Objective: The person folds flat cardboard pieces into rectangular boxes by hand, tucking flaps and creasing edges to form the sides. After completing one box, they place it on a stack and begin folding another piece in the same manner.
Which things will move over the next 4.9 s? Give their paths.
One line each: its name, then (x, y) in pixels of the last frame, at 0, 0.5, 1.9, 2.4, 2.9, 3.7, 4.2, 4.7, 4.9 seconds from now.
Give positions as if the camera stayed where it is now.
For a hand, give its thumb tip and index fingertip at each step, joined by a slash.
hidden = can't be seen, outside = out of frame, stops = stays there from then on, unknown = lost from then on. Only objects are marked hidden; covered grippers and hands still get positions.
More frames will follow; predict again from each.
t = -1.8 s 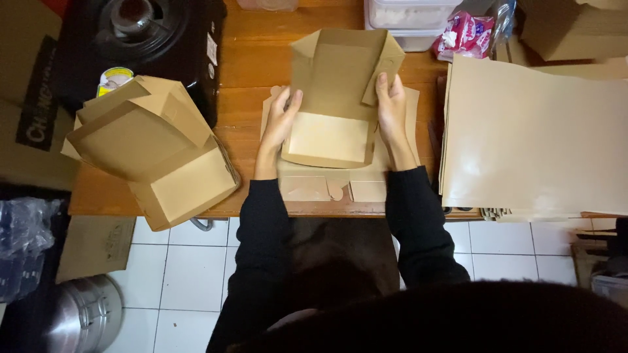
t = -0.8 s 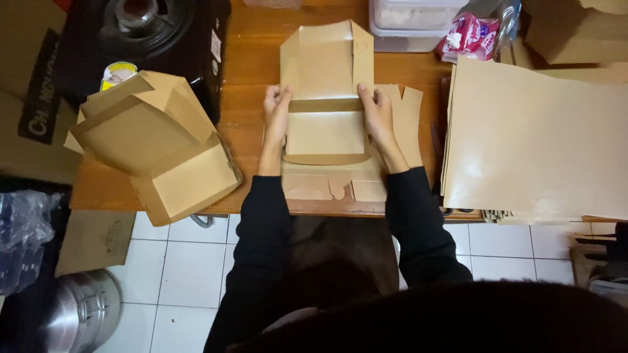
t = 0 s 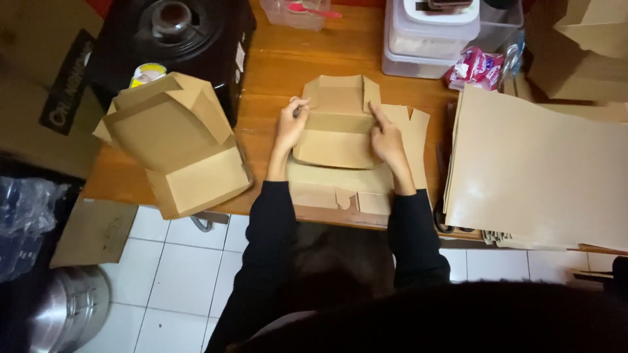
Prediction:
folded brown cardboard box with open lid: (337, 121) (231, 123) (178, 149) (177, 150) (162, 152) (170, 153) (172, 156) (177, 160) (177, 160)
left hand: (307, 107)/(311, 101) (172, 139)/(163, 106) (135, 163)/(121, 148) (142, 172)/(128, 152) (173, 182)/(162, 172) (230, 178)/(224, 171) (242, 177)/(225, 164) (312, 212)/(312, 188) (307, 210)/(312, 198)
right hand: (376, 128)/(370, 102) (297, 117)/(298, 95) (238, 148)/(222, 128) (234, 149)/(226, 132) (217, 150)/(220, 144) (232, 161)/(228, 146) (256, 164)/(251, 156) (329, 213)/(332, 184) (330, 215)/(330, 190)

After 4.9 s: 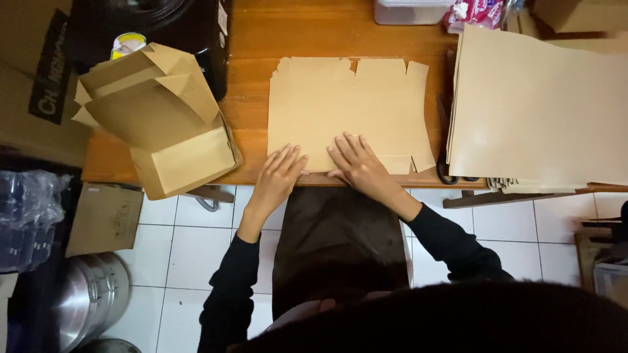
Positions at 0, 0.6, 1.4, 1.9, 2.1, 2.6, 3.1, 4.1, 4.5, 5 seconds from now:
die-cut brown cardboard box blank: (348, 115) (346, 111) (352, 101) (306, 112) (329, 110) (336, 105) (336, 127) (335, 132) (333, 121) (342, 125)
left hand: (305, 173)/(308, 160) (310, 154)/(302, 144) (323, 174)/(323, 163) (283, 155)/(286, 158) (328, 170)/(327, 169) (337, 152)/(329, 146) (306, 186)/(308, 153) (301, 138)/(291, 135) (283, 137)/(277, 136) (298, 140)/(294, 144)
right hand: (328, 175)/(326, 150) (327, 153)/(325, 154) (356, 119)/(350, 117) (381, 132)/(360, 126) (367, 173)/(364, 154) (368, 155)/(371, 145) (392, 176)/(396, 178) (381, 132)/(397, 138) (382, 164)/(405, 127) (377, 137)/(395, 120)

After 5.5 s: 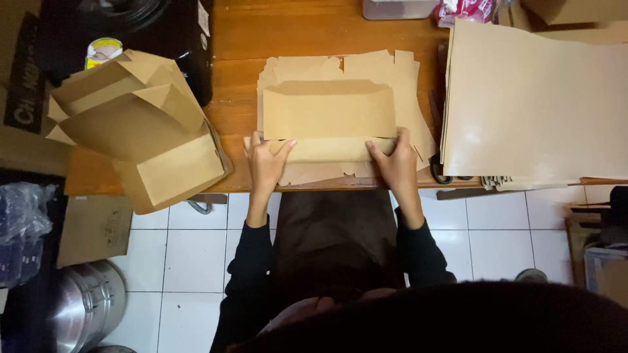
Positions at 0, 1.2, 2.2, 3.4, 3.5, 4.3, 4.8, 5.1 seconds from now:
die-cut brown cardboard box blank: (329, 123) (345, 111) (341, 110) (316, 116) (318, 114) (318, 110) (324, 108) (330, 109)
left hand: (294, 144)/(282, 146) (279, 166)/(289, 138) (329, 169)/(323, 166) (332, 157)/(338, 149) (334, 157)/(341, 146) (349, 146)/(338, 131) (332, 190)/(327, 155) (332, 170)/(328, 164)
right hand: (368, 143)/(394, 132) (396, 130)/(393, 123) (365, 175)/(365, 170) (403, 159)/(391, 147) (400, 165)/(389, 157) (385, 148)/(396, 135) (365, 151)/(374, 147) (375, 157)/(385, 155)

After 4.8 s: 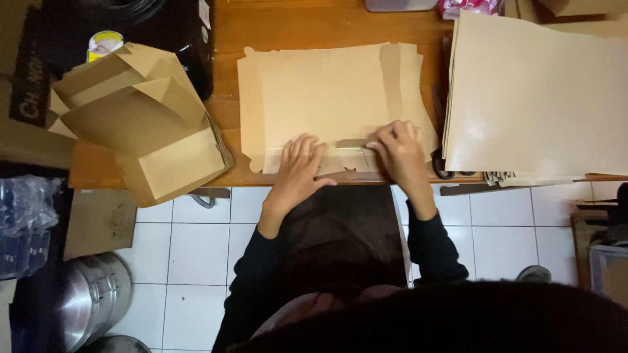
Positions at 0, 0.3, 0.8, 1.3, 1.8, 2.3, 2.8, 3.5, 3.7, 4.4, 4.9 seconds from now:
die-cut brown cardboard box blank: (324, 101) (330, 102) (337, 104) (335, 103) (336, 102) (329, 94) (325, 99) (325, 98) (325, 97) (336, 113) (338, 118)
left hand: (332, 184)/(326, 149) (332, 164)/(328, 157) (328, 187)/(319, 147) (311, 155)/(305, 143) (302, 178)/(295, 161) (299, 152)/(280, 128) (299, 195)/(284, 160) (272, 145)/(266, 134) (253, 157)/(246, 140) (300, 171)/(298, 171) (365, 182)/(375, 163)
right hand: (365, 145)/(374, 141) (375, 151)/(385, 149) (388, 143)/(396, 141) (361, 159)/(376, 139) (320, 156)/(317, 156) (314, 147)/(323, 126) (310, 146)/(323, 111) (299, 154)/(288, 135) (305, 142)/(301, 147) (417, 168)/(438, 155) (406, 165)/(401, 155)

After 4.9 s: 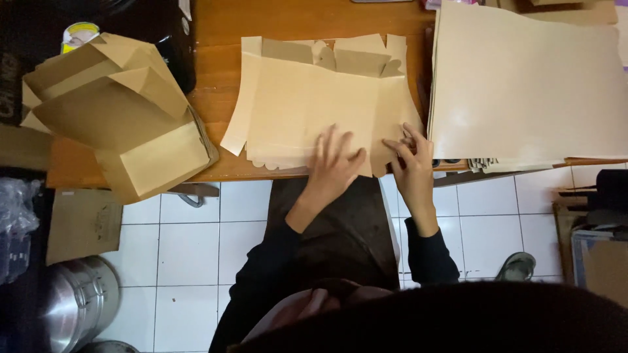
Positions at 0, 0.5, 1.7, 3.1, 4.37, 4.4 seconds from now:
die-cut brown cardboard box blank: (324, 108) (325, 103) (319, 98) (323, 89) stops
left hand: (353, 171)/(361, 152) (352, 167)/(362, 149) (329, 179)/(322, 135) (300, 142)/(283, 116) (268, 153)/(269, 154) (272, 153)/(272, 154)
right hand: (392, 153)/(387, 143) (385, 158)/(384, 154) (355, 137)/(361, 131) (315, 161)/(313, 150) (307, 154)/(303, 172) (306, 152)/(303, 171)

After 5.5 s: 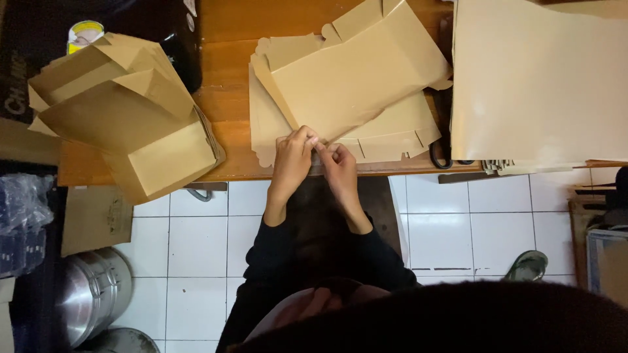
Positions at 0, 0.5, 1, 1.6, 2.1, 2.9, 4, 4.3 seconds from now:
die-cut brown cardboard box blank: (353, 75) (350, 75) (349, 73) (340, 73) (336, 72) (340, 72) (319, 118) (303, 108)
left hand: (318, 136)/(316, 144) (316, 139)/(312, 142) (312, 140)/(312, 143) (306, 146)/(316, 140) (307, 147)/(315, 141) (301, 149)/(307, 146) (308, 216)/(309, 203) (348, 179)/(346, 173)
right hand: (320, 145)/(323, 157) (319, 145)/(322, 155) (316, 146)/(316, 149) (315, 145)/(317, 144) (314, 144)/(323, 141) (313, 138)/(317, 139) (385, 133)/(381, 117) (406, 117)/(420, 98)

